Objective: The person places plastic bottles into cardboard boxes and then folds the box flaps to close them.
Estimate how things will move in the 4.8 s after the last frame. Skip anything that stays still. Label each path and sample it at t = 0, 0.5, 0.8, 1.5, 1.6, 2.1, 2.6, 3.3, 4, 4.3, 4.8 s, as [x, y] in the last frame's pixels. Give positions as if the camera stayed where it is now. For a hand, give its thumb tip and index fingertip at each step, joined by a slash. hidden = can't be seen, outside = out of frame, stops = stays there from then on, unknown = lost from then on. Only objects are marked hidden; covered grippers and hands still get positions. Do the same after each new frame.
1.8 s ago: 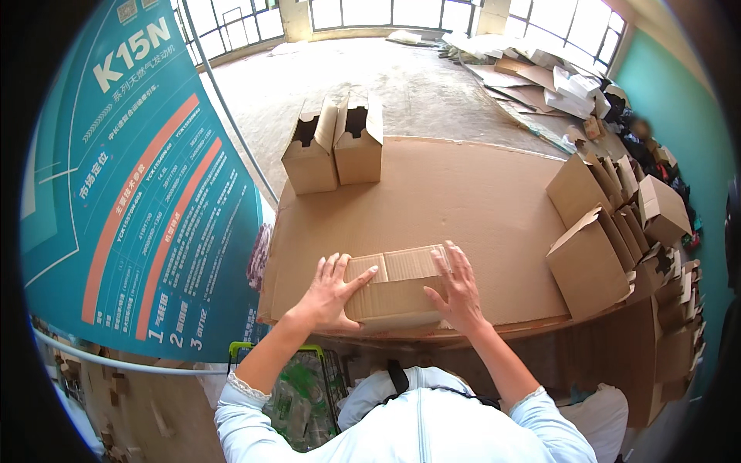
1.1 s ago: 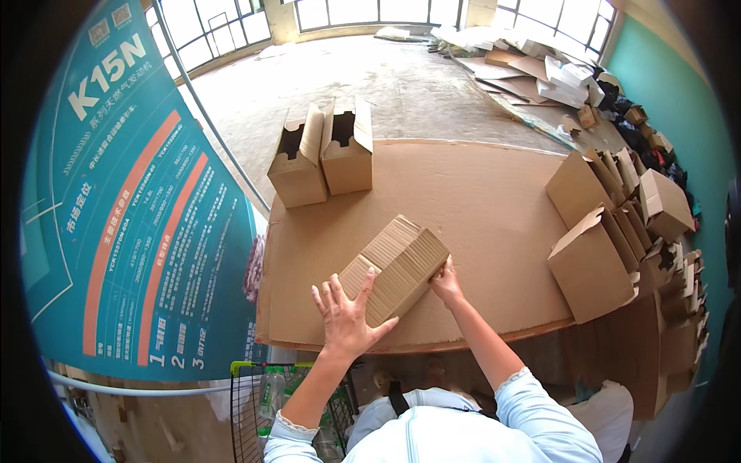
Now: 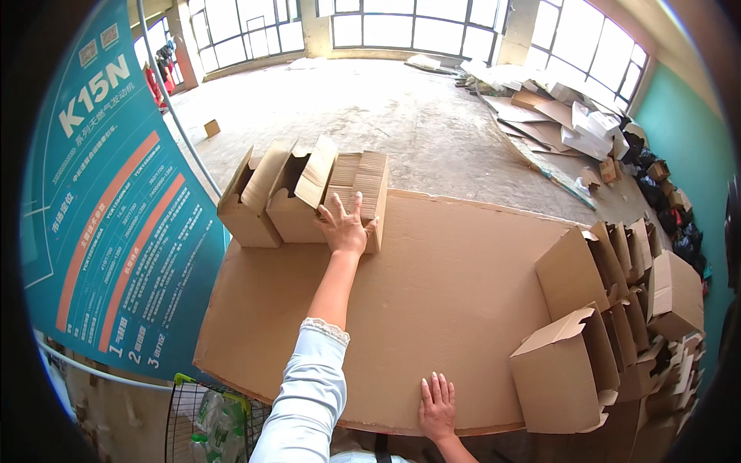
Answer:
brown cardboard box: [564, 373] [564, 373] [564, 373] [365, 348] [332, 353] [334, 363] [330, 376] [305, 357] [309, 354] [320, 354] [333, 352]
clear plastic bottle with green cap: hidden hidden hidden hidden hidden hidden [213, 415] [300, 368] [324, 361] [331, 359] [331, 359]
left hand: [376, 222]/[357, 195] [370, 253]/[360, 216] [319, 368]/[312, 339] [209, 445]/[202, 437] [212, 454]/[205, 448] [255, 453]/[236, 441] [226, 441]/[208, 439] [297, 394]/[303, 350] [309, 371]/[313, 355] [159, 394]/[159, 390] [227, 421]/[212, 410]
right hand: [422, 402]/[425, 382] [427, 394]/[438, 372] [557, 386]/[597, 356] [384, 395]/[389, 387] [359, 399]/[361, 391] [360, 414]/[357, 405] [343, 428]/[357, 430] [339, 411]/[337, 409] [343, 408]/[339, 403] [356, 402]/[345, 396] [363, 400]/[354, 393]

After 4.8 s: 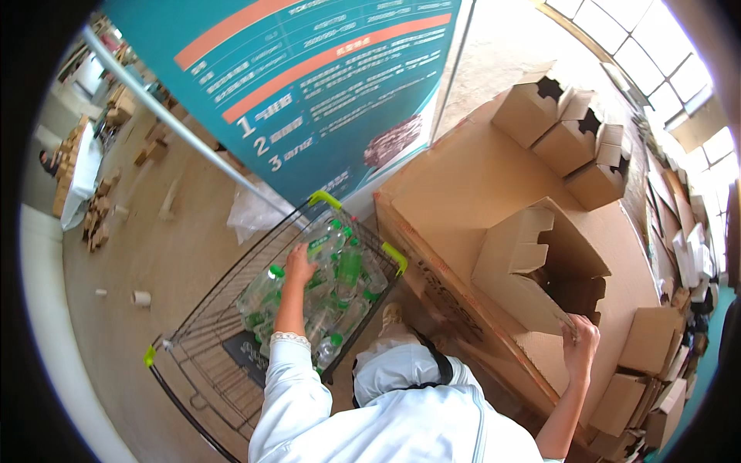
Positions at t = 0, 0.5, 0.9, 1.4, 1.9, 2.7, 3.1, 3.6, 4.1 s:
brown cardboard box: [540, 269] [545, 272] [547, 271] [563, 276] [557, 280] [547, 274] [548, 275] [545, 279] [551, 279]
clear plastic bottle with green cap: [317, 244] [321, 243] [303, 252] [585, 271] [511, 276] hidden hidden hidden hidden
left hand: [314, 265]/[304, 246] [324, 263]/[310, 244] [301, 261]/[302, 246] [570, 298]/[591, 252] [487, 288]/[496, 277] [501, 271]/[509, 231] [512, 259]/[549, 201] [491, 285]/[538, 249] [502, 302]/[545, 269]
right hand: [565, 324]/[564, 315] [549, 334]/[553, 317] [546, 327]/[547, 315] [553, 327]/[556, 322] [544, 333]/[546, 326] [553, 317]/[584, 286] [562, 279]/[592, 254] [561, 294]/[583, 280] [580, 300]/[580, 296]

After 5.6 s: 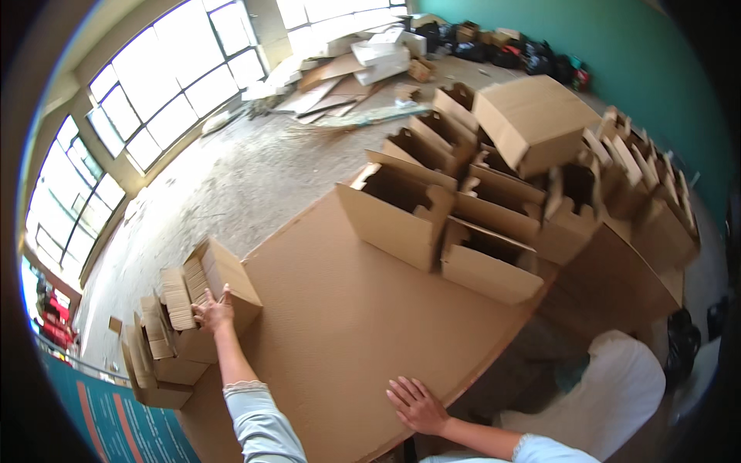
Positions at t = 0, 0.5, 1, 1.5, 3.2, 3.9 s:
brown cardboard box: [394, 214] [378, 222] [355, 280] [288, 442] outside [279, 458]
clear plastic bottle with green cap: hidden hidden hidden outside outside [309, 429]
left hand: [232, 287]/[208, 287] [278, 430]/[254, 416] outside outside outside [306, 459]/[303, 445]
right hand: [400, 413]/[391, 391] [381, 211]/[383, 171] [375, 289]/[377, 282] [328, 461]/[320, 457] outside outside

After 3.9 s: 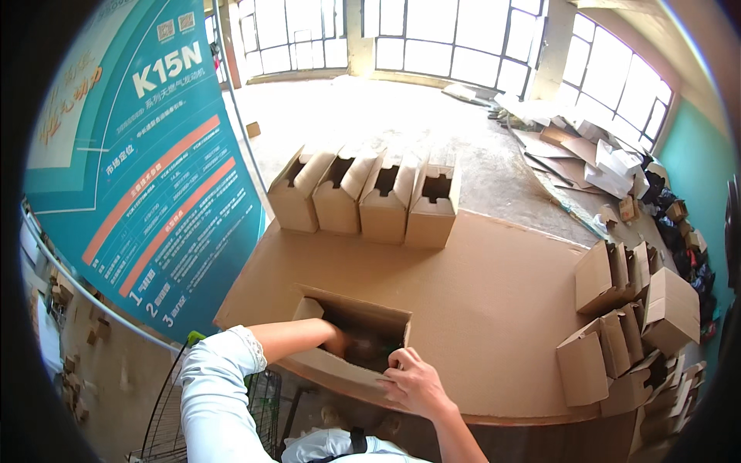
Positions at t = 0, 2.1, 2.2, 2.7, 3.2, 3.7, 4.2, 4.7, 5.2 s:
brown cardboard box: [351, 344] [328, 336] [326, 335] [359, 348] [386, 342] [343, 337] [318, 344] [307, 350] [329, 355]
clear plastic bottle with green cap: [365, 348] [338, 341] [338, 341] hidden hidden hidden hidden hidden hidden
clear plastic bottle with green cap: hidden [180, 373] [170, 367] [365, 329] [345, 349] [341, 335] [341, 335] hidden hidden
left hand: [341, 364]/[346, 353] [185, 370]/[179, 371] [170, 359]/[164, 355] [344, 349]/[359, 309] [333, 370]/[339, 359] [301, 353]/[293, 333] [317, 338]/[293, 286] [308, 362]/[334, 319] [300, 362]/[333, 333]
right hand: [381, 384]/[388, 381] [374, 381]/[378, 371] [373, 381]/[378, 372] [376, 385]/[383, 382] [369, 388]/[376, 386] [375, 384]/[387, 356] [375, 327]/[392, 291] [366, 351]/[383, 326] [374, 387]/[420, 368]

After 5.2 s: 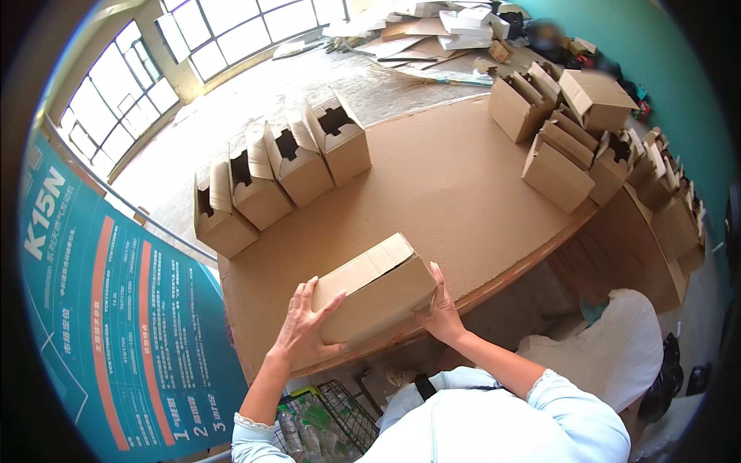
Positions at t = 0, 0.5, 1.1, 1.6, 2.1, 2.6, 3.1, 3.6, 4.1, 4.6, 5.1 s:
brown cardboard box: [370, 292] [400, 241] [387, 127] [375, 123] stops
small brown cardboard box: [557, 172] [557, 172] [557, 172] [557, 172] [553, 172] [447, 231] [394, 282] [386, 279] [382, 283] [376, 278] [378, 277]
clear plastic bottle with green cap: hidden hidden hidden hidden hidden hidden hidden [298, 427] [296, 429] [299, 450] [293, 309]
left hand: [341, 345]/[344, 294] [426, 295]/[407, 248] [411, 139]/[382, 124] [390, 125]/[360, 117] [411, 243]/[398, 220] [325, 369]/[312, 361] [315, 457]/[307, 458] [313, 438]/[294, 438] [309, 433]/[289, 437] [304, 446]/[305, 447] [341, 334]/[293, 280]
right hand: [412, 311]/[433, 264] [421, 213]/[422, 194] [496, 249]/[495, 224] [496, 254]/[494, 234] [557, 180]/[559, 163] [468, 238]/[468, 231] [439, 291]/[422, 279] [435, 292]/[403, 275] [430, 299]/[409, 286] [418, 295]/[398, 279] [424, 286]/[414, 282]

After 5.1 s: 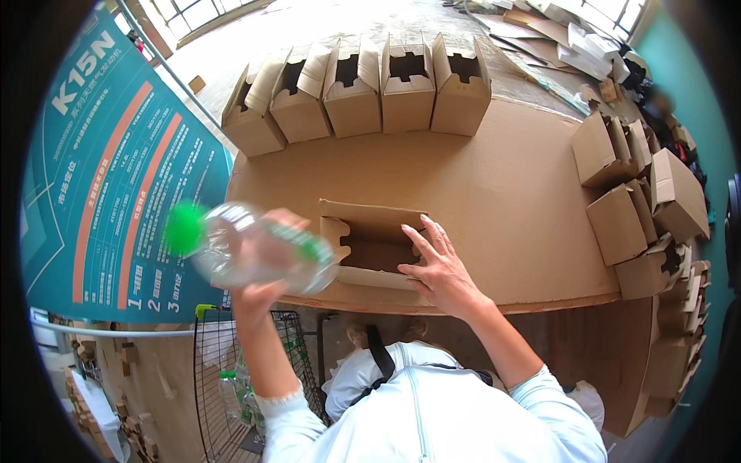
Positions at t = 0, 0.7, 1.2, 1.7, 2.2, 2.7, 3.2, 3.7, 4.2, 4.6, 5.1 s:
small brown cardboard box: [373, 245] [359, 263] [364, 255] [374, 249] [379, 244] [373, 259] [383, 258] [357, 234] [315, 222] [314, 215] [263, 163]
clear plastic bottle with green cap: [255, 248] [371, 261] hidden hidden hidden hidden hidden hidden hidden hidden hidden
left hand: [287, 299]/[272, 215] [368, 270]/[365, 253] [331, 267]/[292, 227] [327, 269]/[322, 257] [373, 282]/[361, 260] [344, 288]/[325, 281] [350, 285]/[355, 245] [330, 278]/[332, 244] [284, 266]/[283, 229] [270, 252]/[271, 207] [232, 183]/[243, 150]
right hand: [413, 280]/[405, 270] [419, 292]/[410, 280] [408, 255]/[418, 205] [399, 215]/[411, 212] [395, 209]/[409, 206] [398, 245]/[396, 238] [428, 263]/[448, 233] [380, 210]/[389, 195] [328, 209]/[343, 197] [325, 209]/[341, 214] [270, 157]/[291, 165]

